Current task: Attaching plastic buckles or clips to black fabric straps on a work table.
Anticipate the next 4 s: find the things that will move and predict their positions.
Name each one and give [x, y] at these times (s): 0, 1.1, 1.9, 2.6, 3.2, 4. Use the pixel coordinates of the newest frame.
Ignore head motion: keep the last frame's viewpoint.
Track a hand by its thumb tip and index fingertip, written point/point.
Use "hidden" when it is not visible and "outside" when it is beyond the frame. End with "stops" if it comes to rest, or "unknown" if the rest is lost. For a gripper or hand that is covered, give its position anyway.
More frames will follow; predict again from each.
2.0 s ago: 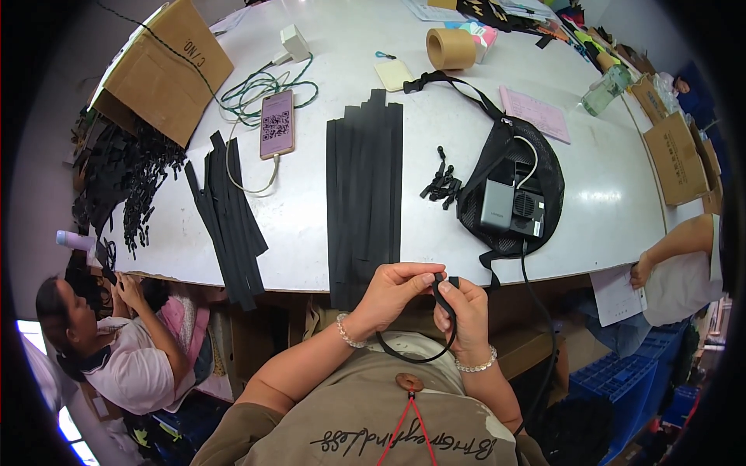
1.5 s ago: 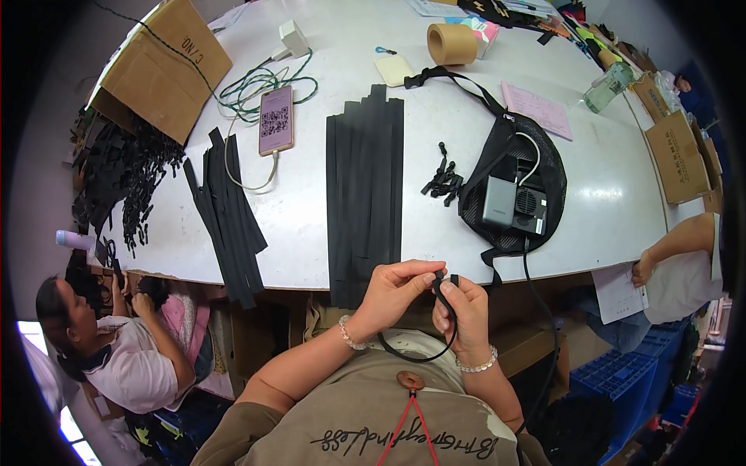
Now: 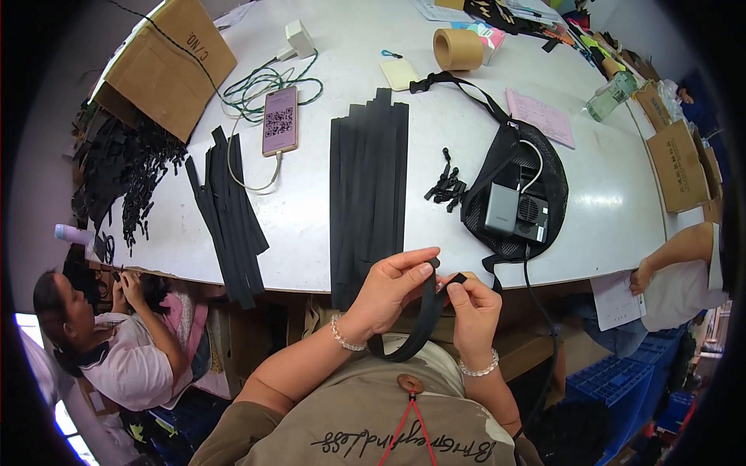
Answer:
left hand: [430, 266]/[441, 256] [430, 278]/[444, 274] [429, 282]/[441, 280] [433, 292]/[443, 276] [435, 293]/[436, 270] [439, 299]/[437, 274]
right hand: [455, 285]/[444, 284] [443, 292]/[447, 304] [441, 295]/[443, 305] [445, 291]/[444, 293] [449, 289]/[442, 281] [467, 278]/[456, 272]

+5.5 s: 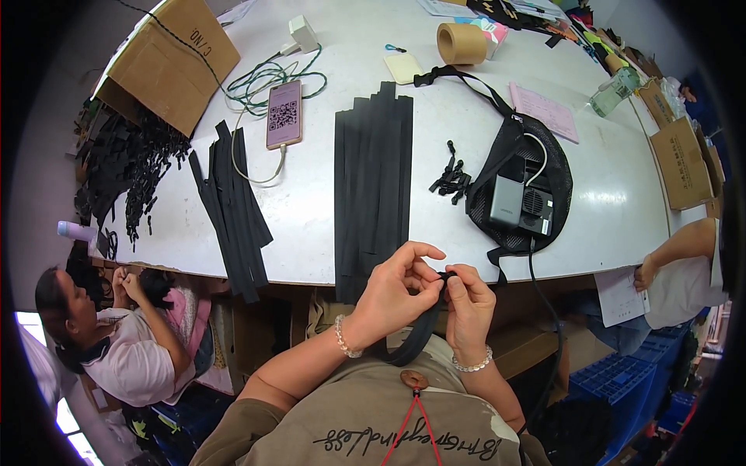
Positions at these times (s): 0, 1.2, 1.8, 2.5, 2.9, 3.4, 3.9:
left hand: [439, 288]/[441, 260] [434, 272]/[441, 256] [437, 287]/[438, 268] [438, 291]/[438, 266] [440, 289]/[438, 265] [445, 289]/[442, 285] [445, 292]/[439, 289]
right hand: [450, 281]/[451, 270] [443, 287]/[441, 283] [450, 284]/[450, 274] [449, 286]/[444, 276] [450, 282]/[447, 273] [456, 280]/[453, 271] [470, 272]/[463, 263]

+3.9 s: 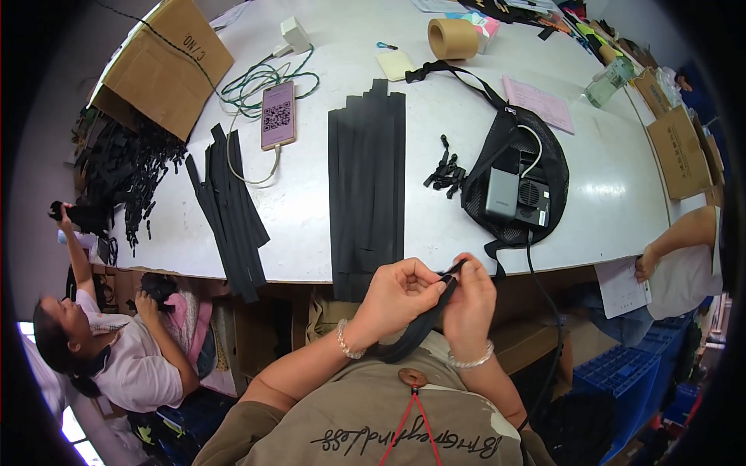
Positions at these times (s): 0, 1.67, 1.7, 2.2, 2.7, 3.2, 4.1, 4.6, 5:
black zipper slider with pull: [455, 268] [443, 267] [443, 267] [439, 270] [434, 270] [438, 267] hidden hidden hidden
left hand: [442, 287]/[437, 284] [438, 286]/[434, 282] [438, 286]/[434, 282] [437, 287]/[433, 282] [435, 285]/[428, 284] [429, 270]/[428, 261] [420, 267]/[427, 250] [425, 276]/[435, 265] [422, 270]/[432, 257]
right hand: [467, 266]/[460, 257] [455, 277]/[450, 265] [455, 277]/[450, 265] [452, 280]/[449, 269] [446, 281]/[443, 270] [436, 282]/[430, 289] [446, 272]/[440, 287] [442, 284]/[443, 303] [444, 276]/[435, 278]

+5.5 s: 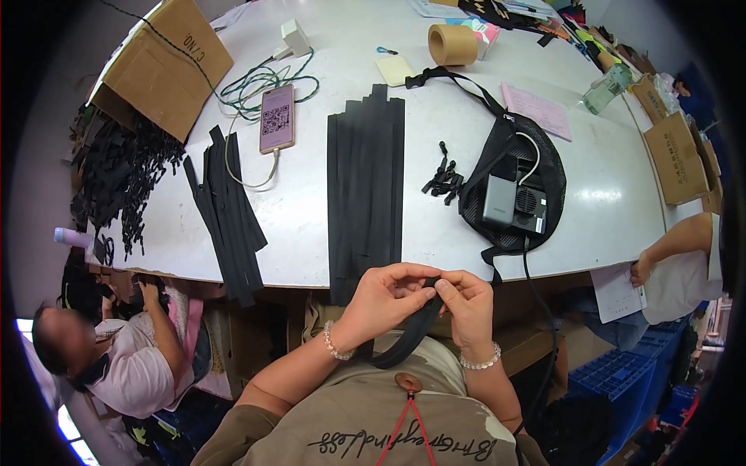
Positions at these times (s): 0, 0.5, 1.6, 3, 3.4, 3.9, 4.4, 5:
black zipper strip: [393, 355] [388, 352] [393, 358] [398, 358] [400, 363] [400, 363] [468, 303] [429, 368]
black zipper slider with pull: hidden hidden hidden [435, 283] [445, 285] [458, 287] [473, 290] [439, 293]
left hand: [431, 294]/[436, 278] [432, 291]/[439, 273] [425, 276]/[436, 272] [425, 290]/[433, 273] [427, 294]/[433, 282] [429, 295]/[434, 284] [459, 302]/[465, 286] [429, 297]/[435, 300]
right hand: [439, 285]/[435, 277] [441, 280]/[438, 275] [437, 296]/[444, 307] [440, 290]/[438, 301] [435, 292]/[436, 300] [436, 291]/[434, 299] [471, 301]/[466, 306] [447, 296]/[443, 302]

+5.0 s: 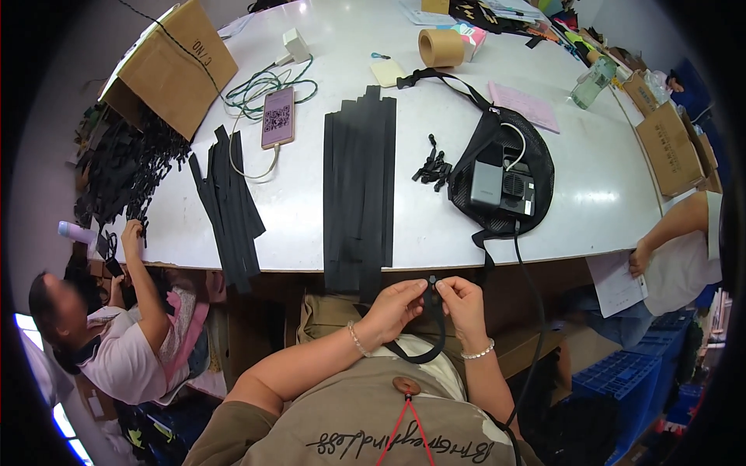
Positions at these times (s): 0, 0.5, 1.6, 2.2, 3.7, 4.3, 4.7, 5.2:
black zipper strip: [424, 358] [422, 357] [424, 363] [426, 364] [431, 307] [437, 305] [434, 316] [416, 308]
left hand: [423, 285]/[429, 288] [421, 280]/[424, 281] [422, 278]/[426, 280] [427, 288]/[432, 280] [441, 229]/[441, 229] [431, 210]/[430, 220] [421, 214]/[420, 233] [395, 218]/[398, 236]
right hand: [440, 284]/[438, 290] [438, 280]/[436, 284] [439, 275]/[437, 283] [446, 287]/[445, 286] [440, 248]/[433, 225] [432, 228]/[424, 222] [423, 243]/[420, 240] [413, 293]/[412, 286]

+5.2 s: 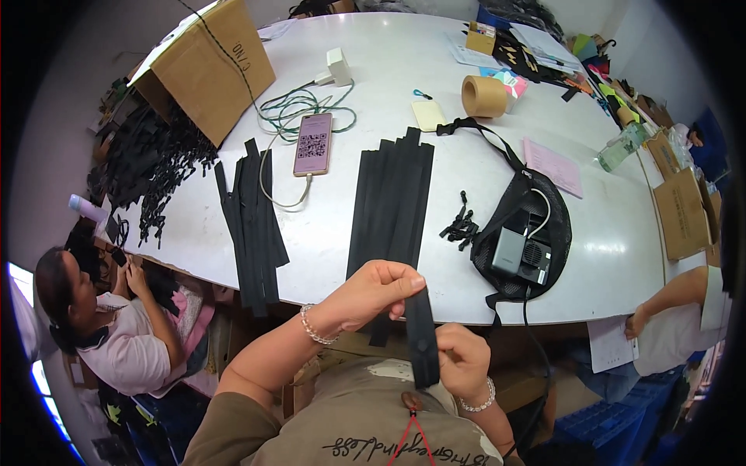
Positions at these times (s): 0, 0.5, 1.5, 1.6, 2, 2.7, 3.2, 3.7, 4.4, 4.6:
black zipper strip: [424, 355] [424, 344] [378, 323] [304, 296] [252, 244] stops
black zipper strip: [396, 245] [396, 245] [396, 245] [396, 245] [396, 245] [392, 250] [429, 287] [433, 335] [456, 326] [408, 336]
small thin metal tool: hidden hidden [398, 319] [406, 319] [438, 315] [442, 305] [452, 311] [464, 317] hidden hidden
left hand: [424, 284]/[424, 299] [438, 295]/[435, 305] [357, 275]/[350, 299] [274, 237]/[282, 260] [223, 177]/[216, 184] [402, 207]/[391, 191] [431, 286]/[449, 273] [435, 336]/[457, 328] [403, 337]/[408, 337] [365, 311]/[368, 306]
right hand: [428, 350]/[428, 344] [433, 331]/[429, 330] [412, 338]/[408, 320] [420, 331]/[417, 313] [441, 317]/[438, 312] [447, 307]/[442, 302] [468, 292]/[456, 287] [469, 294]/[469, 290] [555, 314]/[554, 303] [529, 353]/[519, 333]

